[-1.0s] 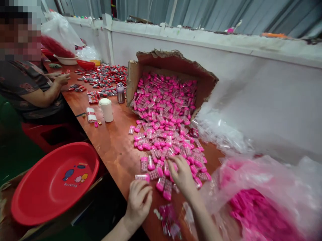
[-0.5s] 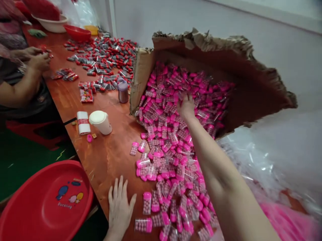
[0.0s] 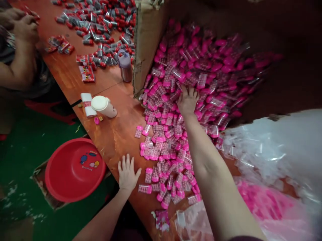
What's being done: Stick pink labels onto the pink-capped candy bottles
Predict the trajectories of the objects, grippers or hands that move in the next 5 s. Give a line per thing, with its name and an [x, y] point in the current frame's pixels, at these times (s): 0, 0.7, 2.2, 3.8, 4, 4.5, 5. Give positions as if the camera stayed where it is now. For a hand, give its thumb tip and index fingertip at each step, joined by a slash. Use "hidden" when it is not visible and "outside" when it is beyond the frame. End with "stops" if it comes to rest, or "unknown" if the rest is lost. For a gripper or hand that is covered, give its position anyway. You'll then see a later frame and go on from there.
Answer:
right hand: [182, 95]/[182, 85] [197, 111]/[195, 107] [232, 105]/[223, 109] [292, 134]/[291, 122] [200, 110]/[210, 103] [174, 118]/[176, 114] [192, 91]/[198, 84]

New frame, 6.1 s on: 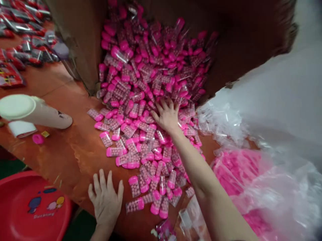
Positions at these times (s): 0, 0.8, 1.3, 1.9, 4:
red plastic basin: [31, 208] [31, 208] [31, 208] [10, 216] hidden
left hand: [120, 181]/[111, 170] [105, 182]/[106, 173] [134, 209]/[135, 196] [55, 228]/[51, 224] [178, 235]/[166, 211]
right hand: [152, 110]/[157, 101] [168, 178]/[165, 165] outside outside outside

